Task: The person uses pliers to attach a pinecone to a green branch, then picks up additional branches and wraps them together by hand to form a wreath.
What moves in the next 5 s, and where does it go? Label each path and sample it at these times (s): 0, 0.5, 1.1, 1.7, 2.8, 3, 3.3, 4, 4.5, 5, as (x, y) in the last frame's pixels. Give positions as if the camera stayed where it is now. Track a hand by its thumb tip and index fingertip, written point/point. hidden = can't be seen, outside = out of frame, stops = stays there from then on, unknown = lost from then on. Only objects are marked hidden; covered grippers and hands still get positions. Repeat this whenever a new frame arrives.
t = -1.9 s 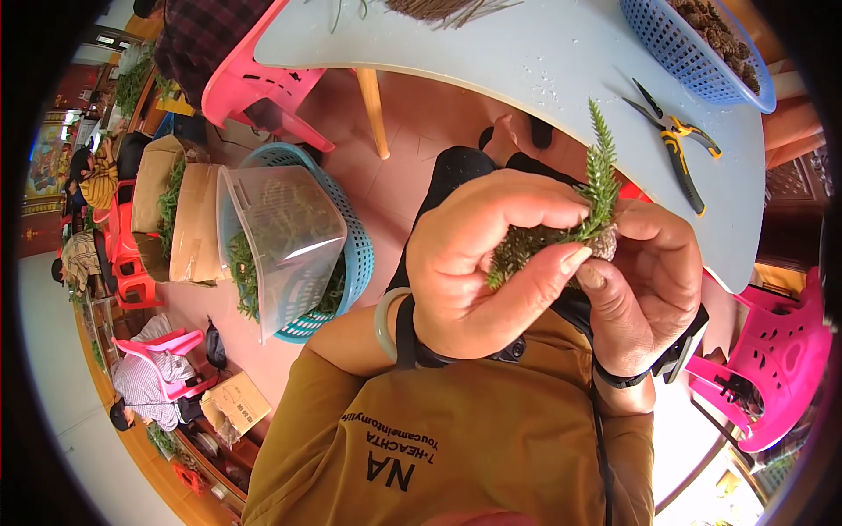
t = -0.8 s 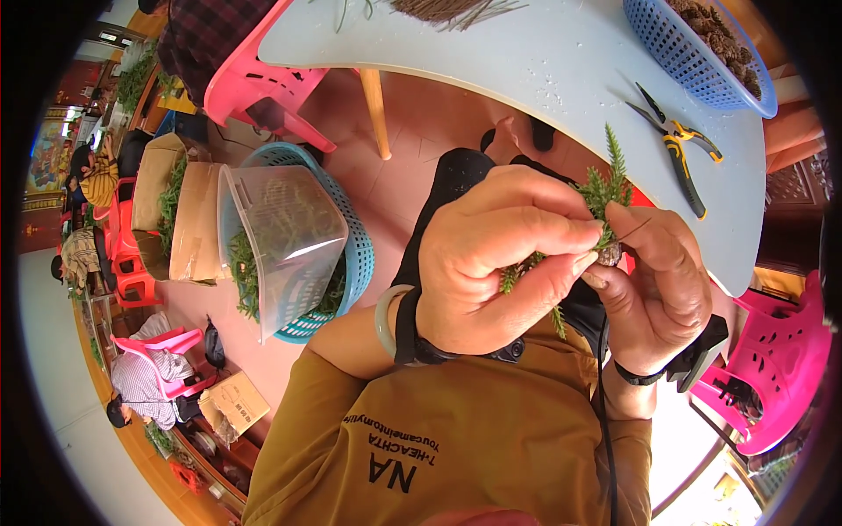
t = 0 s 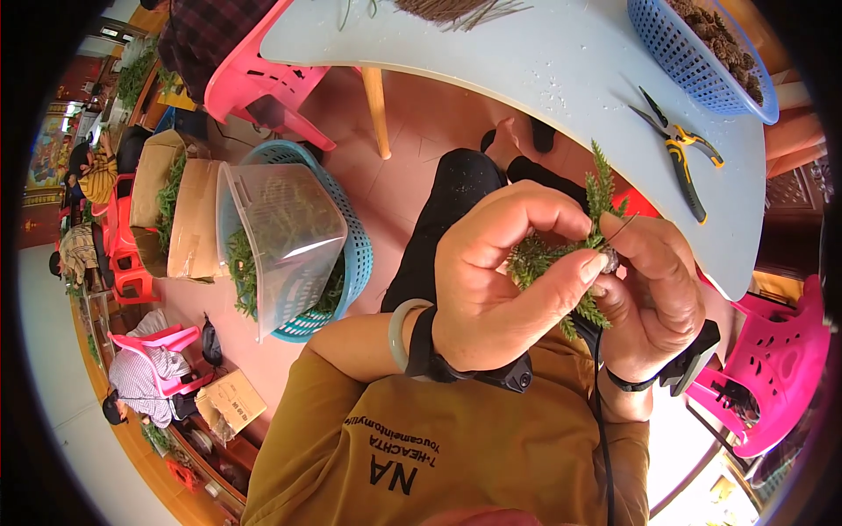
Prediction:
green pine wreath with pinecone: (568, 250) (582, 249) (580, 240) (568, 234) (527, 196) (528, 193) (549, 220) (559, 245) (554, 248) (570, 212)
yellow and black pliers: (675, 141) (675, 141) (675, 141) (675, 141) (624, 326) (584, 349) (658, 343) (667, 317) (661, 316) (662, 303)
left hand: (585, 274)/(582, 230) (593, 286)/(601, 224) (588, 266)/(592, 214) (575, 246)/(581, 210) (544, 202)/(541, 162) (553, 216)/(545, 161) (566, 239)/(567, 193) (556, 246)/(572, 225) (554, 252)/(568, 233) (547, 239)/(562, 229)
right hand: (575, 277)/(606, 228) (590, 277)/(625, 225) (589, 277)/(626, 261) (702, 188)/(721, 157) (664, 374)/(614, 326) (612, 403)/(574, 366) (627, 408)/(634, 372) (650, 365)/(686, 353) (647, 366)/(680, 348) (655, 370)/(690, 345)

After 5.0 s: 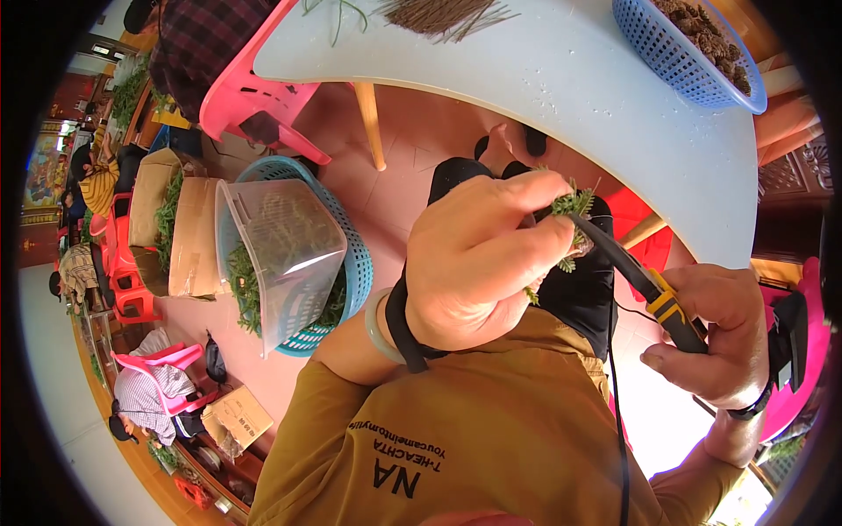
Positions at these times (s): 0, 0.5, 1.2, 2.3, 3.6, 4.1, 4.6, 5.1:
green pine wreath with pinecone: (566, 217) (536, 182) (497, 158) (529, 258) (532, 237) (560, 179) (559, 184) (550, 174)
yellow and black pliers: (659, 299) (645, 299) (628, 286) (638, 288) (626, 266) (630, 271) (650, 296) (645, 284)
left hand: (545, 245)/(558, 234) (531, 227)/(538, 202) (523, 230)/(528, 212) (537, 270)/(548, 248) (554, 259)/(537, 199) (548, 216)/(556, 201) (535, 236)/(553, 223) (547, 238)/(570, 243)
right hand: (656, 363)/(689, 338) (632, 360)/(662, 329) (617, 332)/(648, 310) (632, 322)/(666, 301) (617, 306)/(647, 287) (619, 317)/(649, 302) (638, 344)/(667, 320) (633, 335)/(665, 312)

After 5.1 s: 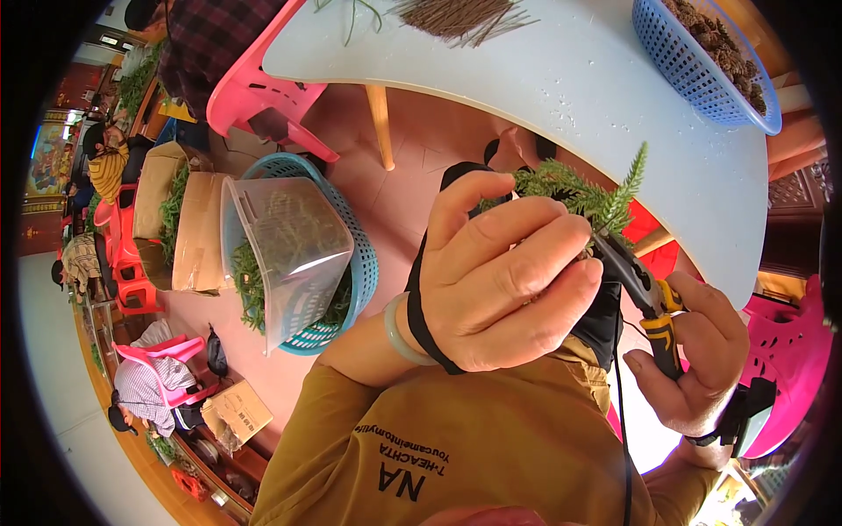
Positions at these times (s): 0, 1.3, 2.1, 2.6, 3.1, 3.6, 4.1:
green pine wreath with pinecone: (572, 197) (603, 234) (597, 267) (570, 346) (568, 319) (560, 322) (525, 305)
left hand: (564, 260)/(589, 271) (569, 265)/(596, 274) (570, 285)/(588, 266) (553, 322)/(572, 268) (582, 249)/(592, 174) (585, 284)/(585, 246) (589, 289)/(605, 267)
right hand: (640, 356)/(673, 336) (649, 355)/(675, 330) (648, 352)/(676, 320) (656, 351)/(690, 324) (650, 339)/(680, 319) (641, 348)/(670, 329) (640, 348)/(672, 327)

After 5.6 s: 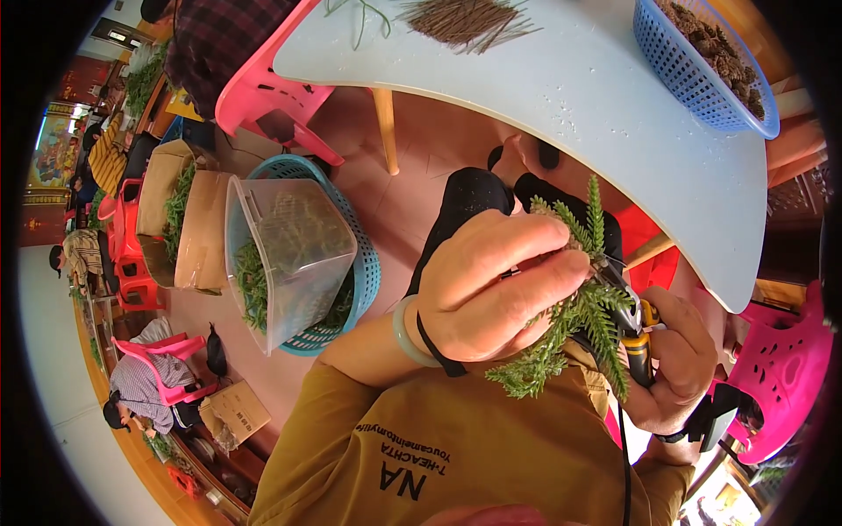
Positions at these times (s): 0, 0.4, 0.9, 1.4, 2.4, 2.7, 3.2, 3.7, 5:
green pine wreath with pinecone: (572, 302) (573, 298) (532, 327) (511, 294) (538, 323) (536, 321) (540, 324) (538, 327) (525, 316)
yellow and black pliers: (635, 326) (629, 328) (641, 312) (648, 304) (640, 320) (638, 315) (636, 313) (634, 317) (642, 321)
left hand: (540, 276)/(572, 258) (550, 268)/(571, 261) (579, 287)/(582, 255) (578, 262)/(582, 236) (560, 279)/(571, 246) (557, 276)/(567, 243) (561, 280)/(572, 248) (565, 283)/(574, 251) (568, 269)/(578, 248)
right hand: (610, 360)/(646, 345) (602, 367)/(640, 348) (620, 349)/(657, 331) (632, 354)/(664, 329) (613, 361)/(645, 336) (612, 359)/(641, 330) (611, 355)/(637, 326) (609, 362)/(635, 330) (617, 369)/(649, 337)

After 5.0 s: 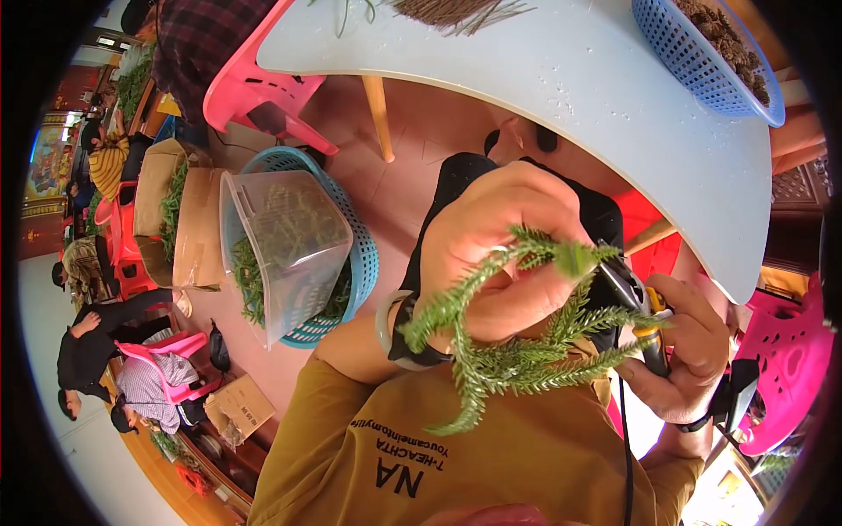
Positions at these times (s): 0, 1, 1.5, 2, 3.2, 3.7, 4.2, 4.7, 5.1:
green pine wreath with pinecone: (520, 316) (508, 278) (503, 293) (522, 323) (517, 325) (528, 321) (531, 341) (534, 332) (511, 302)
yellow and black pliers: (645, 316) (645, 293) (651, 293) (642, 310) (640, 297) (649, 304) (641, 312) (645, 311) (657, 286)
left hand: (566, 264)/(576, 242) (580, 271)/(590, 264) (574, 254)/(578, 227) (563, 268)/(567, 240) (588, 287)/(591, 266) (579, 264)/(584, 238) (573, 281)/(581, 260) (586, 277)/(586, 261) (595, 292)/(595, 271)
right hand: (618, 366)/(652, 333) (625, 324)/(665, 307) (631, 347)/(657, 311) (618, 362)/(642, 330) (621, 333)/(650, 308) (622, 361)/(641, 327) (620, 360)/(648, 334) (628, 380)/(646, 334) (637, 324)/(669, 296)

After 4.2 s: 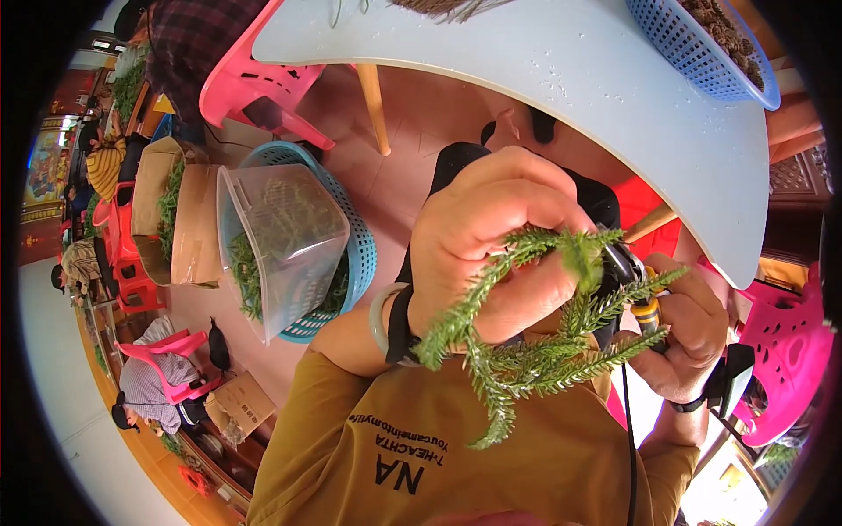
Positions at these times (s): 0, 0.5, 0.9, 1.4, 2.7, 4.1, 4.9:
green pine wreath with pinecone: (529, 318) (531, 308) (507, 279) (531, 302) (541, 305) (516, 282) (520, 294)
yellow and black pliers: (641, 292) (645, 292) (656, 266) (648, 287) (631, 318) (644, 274) (640, 280)
left hand: (570, 255)/(577, 232) (582, 250)/(582, 233) (593, 266)/(592, 246) (573, 250)/(578, 222) (552, 248)/(564, 219) (564, 231)/(571, 209) (570, 245)/(573, 227)
right hand: (621, 342)/(649, 315) (630, 362)/(647, 316) (637, 305)/(669, 276) (626, 355)/(652, 313) (604, 368)/(643, 337) (634, 322)/(665, 298) (633, 312)/(663, 297)

